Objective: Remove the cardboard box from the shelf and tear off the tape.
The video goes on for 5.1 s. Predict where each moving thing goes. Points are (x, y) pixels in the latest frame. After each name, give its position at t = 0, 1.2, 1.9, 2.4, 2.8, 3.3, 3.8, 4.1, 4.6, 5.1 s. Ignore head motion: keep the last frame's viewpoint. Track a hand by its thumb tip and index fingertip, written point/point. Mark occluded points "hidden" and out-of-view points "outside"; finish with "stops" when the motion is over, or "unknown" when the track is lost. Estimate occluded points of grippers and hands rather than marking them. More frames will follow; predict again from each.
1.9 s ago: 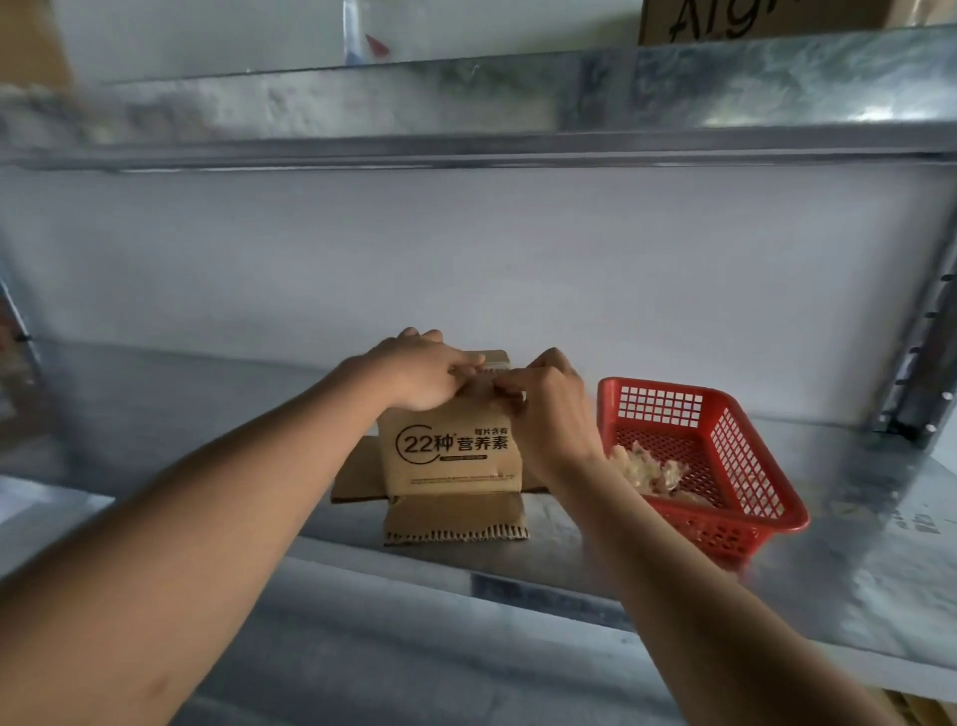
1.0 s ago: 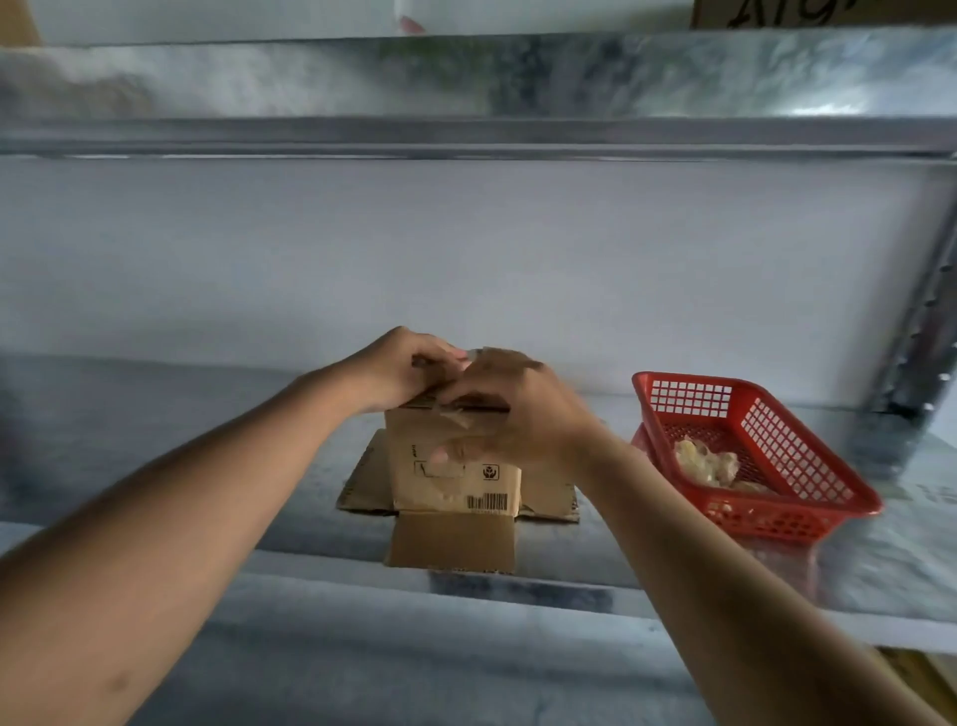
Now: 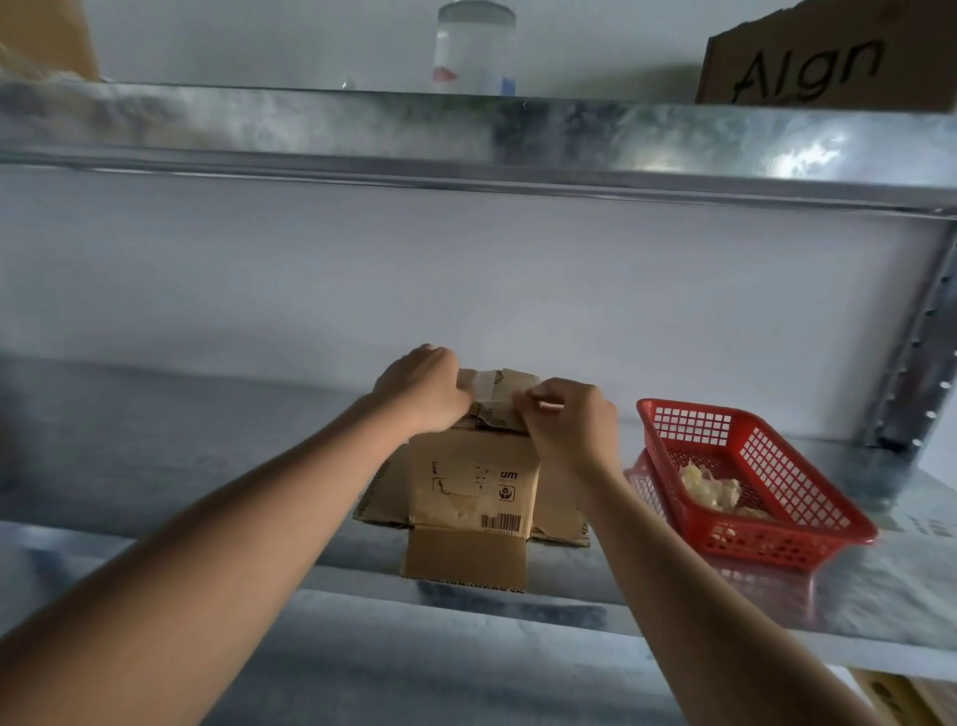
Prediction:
brown cardboard box with black Chinese print: (473, 470) (430, 464) (418, 471) (417, 472) (420, 472) (419, 472) (427, 469) stops
strip of clear packing tape: (502, 391) (545, 382) (503, 417) (495, 402) (502, 406) (502, 434) (504, 449) (504, 443) (502, 436) (507, 433)
left hand: (465, 382)/(438, 398) (449, 432)/(463, 403) (468, 406)/(487, 389) (466, 410)/(478, 389) (465, 410)/(481, 392) (463, 408)/(487, 393) (498, 429)/(494, 416) (496, 433)/(497, 404) (492, 431)/(494, 400) (496, 432)/(496, 396)
right hand: (521, 390)/(523, 398) (622, 358)/(627, 356) (503, 421)/(501, 420) (534, 410)/(514, 385) (507, 399)/(505, 407) (503, 440)/(521, 437) (515, 455)/(504, 433) (494, 457)/(498, 426) (512, 440)/(506, 432) (517, 422)/(534, 416)

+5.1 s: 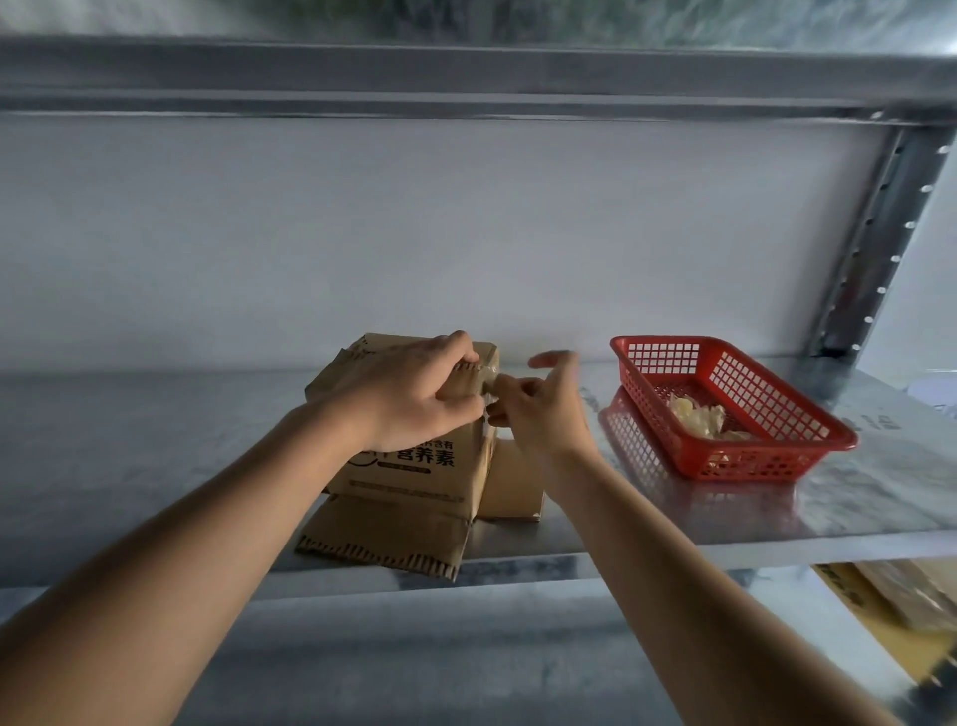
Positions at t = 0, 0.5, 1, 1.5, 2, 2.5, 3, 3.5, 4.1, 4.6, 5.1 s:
brown cardboard box with black Chinese print: (413, 445) (422, 439) (428, 431) (427, 432) (427, 428) (426, 426) stops
strip of clear packing tape: (490, 392) (507, 399) (508, 399) (492, 403) (518, 399) (502, 411) (514, 415) (516, 376) (497, 368) (495, 409) (493, 396)
left hand: (486, 393)/(476, 353) (475, 397)/(485, 363) (472, 398)/(488, 363) (476, 400)/(492, 367) (472, 398)/(481, 367) (484, 415)/(485, 362) (478, 413)/(490, 358) (483, 404)/(490, 354) (485, 407)/(487, 360) (496, 398)/(492, 354) (481, 389)/(491, 359)
right hand: (502, 379)/(520, 370) (506, 412)/(495, 394) (516, 395)/(497, 397) (515, 396)/(492, 397) (513, 395)/(521, 364) (513, 403)/(496, 390) (510, 399)/(514, 400) (520, 383)/(537, 352) (484, 392)/(496, 362) (501, 387)/(497, 377) (511, 397)/(496, 396)

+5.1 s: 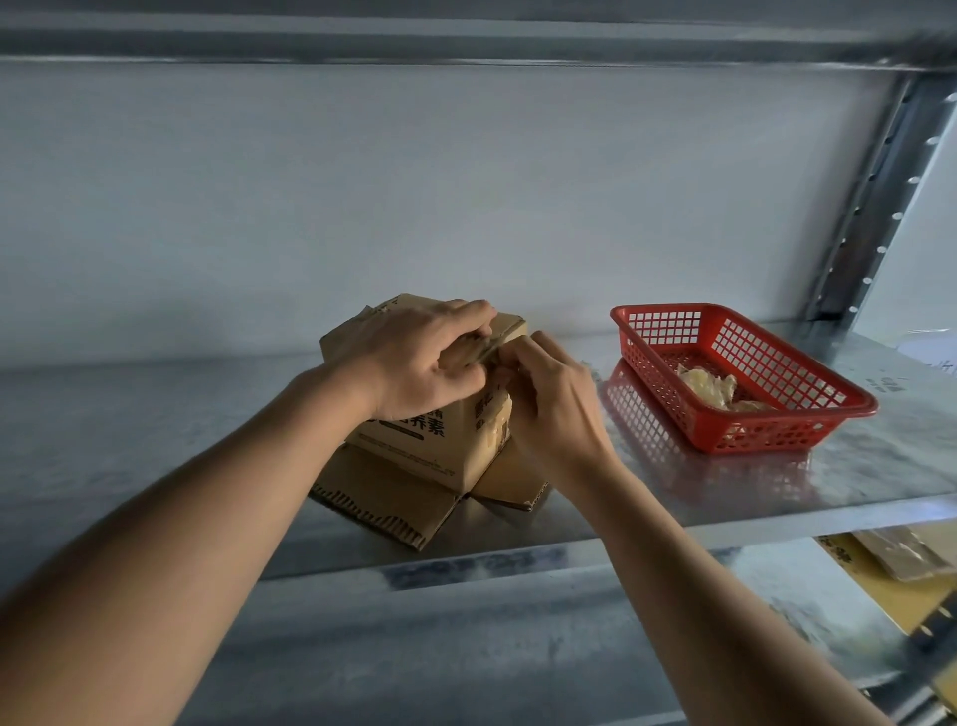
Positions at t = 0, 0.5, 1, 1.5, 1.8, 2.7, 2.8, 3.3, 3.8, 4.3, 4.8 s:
brown cardboard box with black Chinese print: (432, 404) (433, 399) (434, 402) (457, 407) (493, 404) (579, 402) (581, 402) (579, 403) (548, 397) (540, 398) (538, 393)
strip of clear packing tape: (498, 374) (513, 372) (565, 295) (564, 296) (618, 293) (712, 377) (709, 380) hidden hidden hidden hidden
left hand: (486, 367)/(494, 334) (482, 373)/(501, 321) (486, 367)/(494, 327) (534, 362)/(515, 328) (583, 354)/(549, 323) (668, 344)/(628, 316) (669, 343)/(628, 314) (677, 368)/(627, 318) (516, 309)/(499, 306) (461, 278)/(466, 314) (490, 329)/(492, 323)
right hand: (517, 375)/(501, 374) (527, 371)/(522, 376) (560, 305)/(564, 299) (573, 286)/(581, 289) (637, 306)/(629, 286) (720, 352)/(717, 356) (732, 364)/(725, 358) (673, 318)/(658, 318) (614, 317)/(608, 314) (601, 288)/(604, 296) (589, 306)/(582, 316)

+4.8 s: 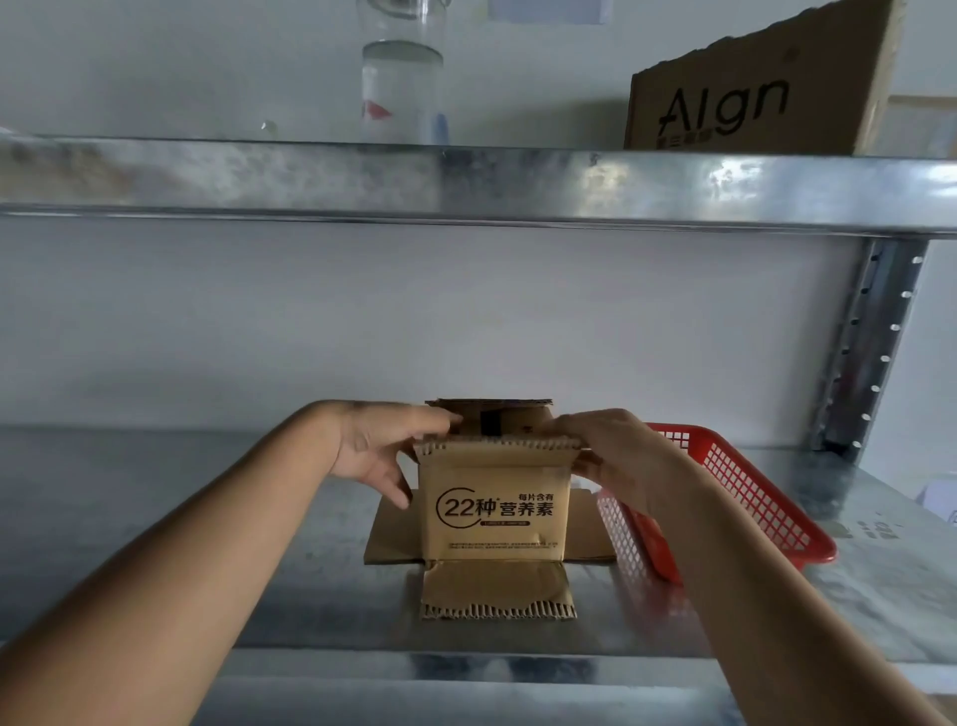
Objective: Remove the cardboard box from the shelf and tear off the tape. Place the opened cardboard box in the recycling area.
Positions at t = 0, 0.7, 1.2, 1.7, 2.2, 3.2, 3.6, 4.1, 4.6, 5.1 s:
brown cardboard box with black Chinese print: (493, 501) (490, 437) (501, 435) (486, 451) (503, 456) (459, 508) (472, 600) outside outside hidden
left hand: (455, 441)/(465, 433) (491, 435)/(454, 318) (433, 371)/(422, 322) (396, 375)/(394, 365) (451, 390)/(419, 363) (428, 460)/(385, 408) (433, 542)/(383, 478) outside/(515, 655) outside unknown
right hand: (542, 428)/(540, 436) (505, 446)/(546, 349) (589, 406)/(578, 365) (568, 466)/(571, 401) (605, 408)/(593, 404) (546, 496)/(573, 446) (567, 576)/(599, 511) outside unknown

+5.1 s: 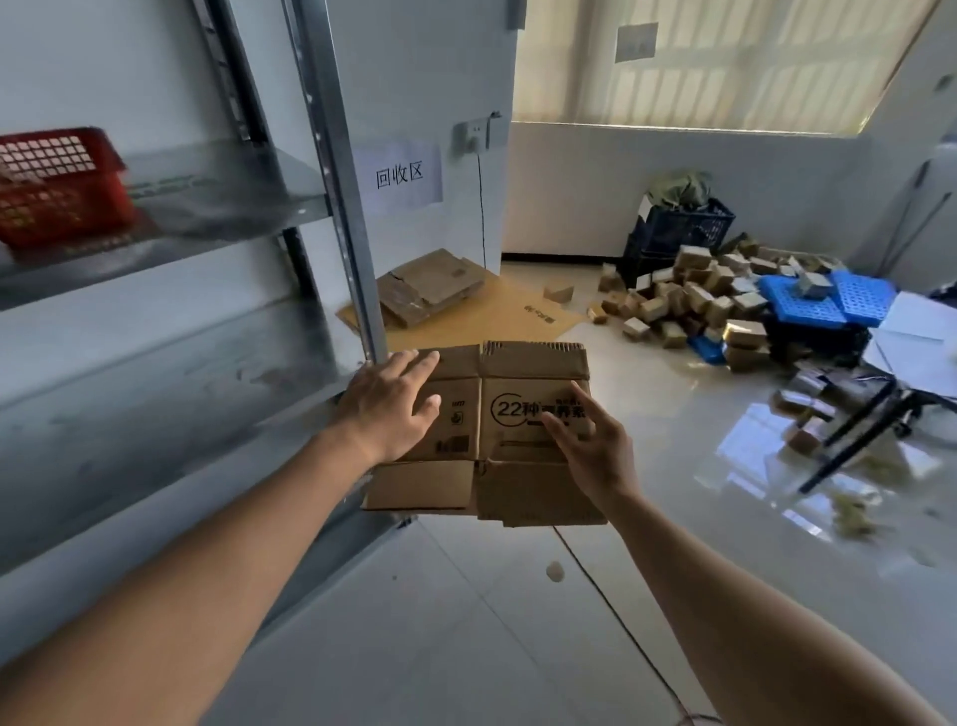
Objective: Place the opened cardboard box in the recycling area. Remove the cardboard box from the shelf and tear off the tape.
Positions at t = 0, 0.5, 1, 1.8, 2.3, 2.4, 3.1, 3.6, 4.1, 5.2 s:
brown cardboard box with black Chinese print: (486, 431) (507, 365) (479, 298) (437, 283) (431, 301) stops
left hand: (438, 393)/(432, 349) (481, 321)/(474, 294) (455, 257)/(446, 242) (426, 260)/(410, 251) (434, 301)/(413, 279) (434, 305)/(414, 276) (426, 301)/(412, 281) (425, 302)/(412, 280) (429, 264)/(420, 247) (455, 167)/(420, 153)
right hand: (546, 414)/(576, 381) (555, 339)/(571, 319) (510, 265)/(522, 254) (456, 245)/(456, 239) (445, 265)/(446, 257) (446, 271)/(447, 261) (448, 293)/(428, 274) (448, 291)/(429, 272) (439, 251)/(430, 247) (469, 154)/(435, 144)

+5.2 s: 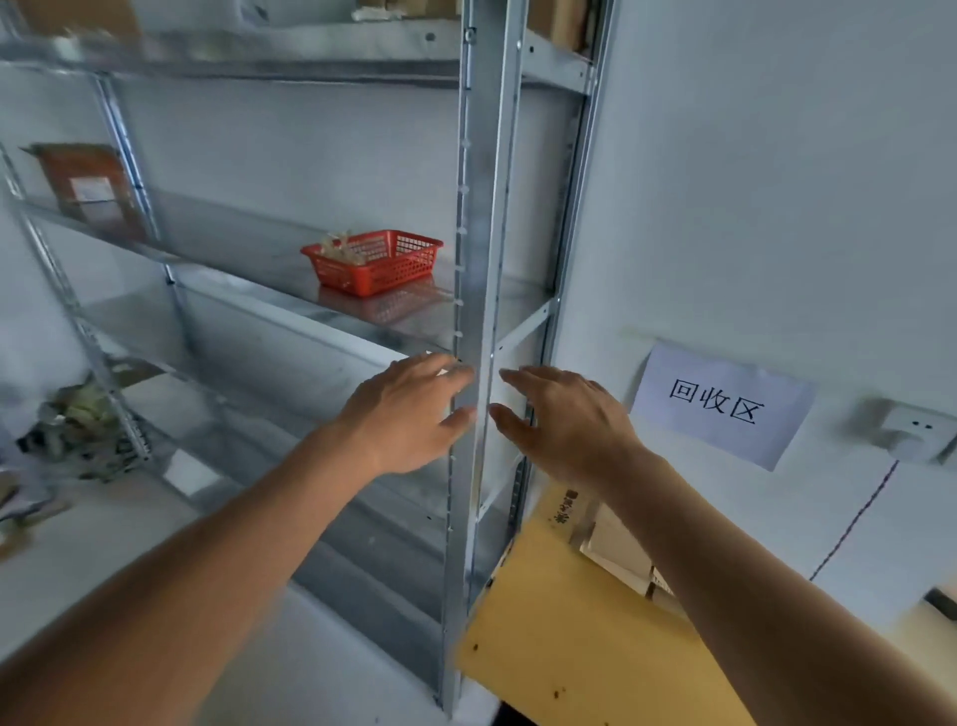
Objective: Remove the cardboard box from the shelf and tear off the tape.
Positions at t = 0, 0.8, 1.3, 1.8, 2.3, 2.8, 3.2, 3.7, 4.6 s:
small orange cardboard box with white label: (87, 177) (87, 177) (87, 177) (87, 177) (87, 177) (87, 177) (83, 178) (102, 184) (147, 182)
left hand: (475, 403)/(474, 364) (62, 251)/(76, 226) (25, 204)/(29, 186) outside outside/(3, 164) (19, 167)/(27, 162) (32, 177)/(41, 170) (51, 184)/(63, 183) (94, 149)/(95, 153)
right hand: (490, 402)/(503, 366) (74, 238)/(102, 233) (36, 190)/(53, 184) outside outside/(7, 159) (20, 151)/(36, 147) (29, 154)/(50, 147) (57, 159)/(58, 148) (92, 153)/(108, 158)

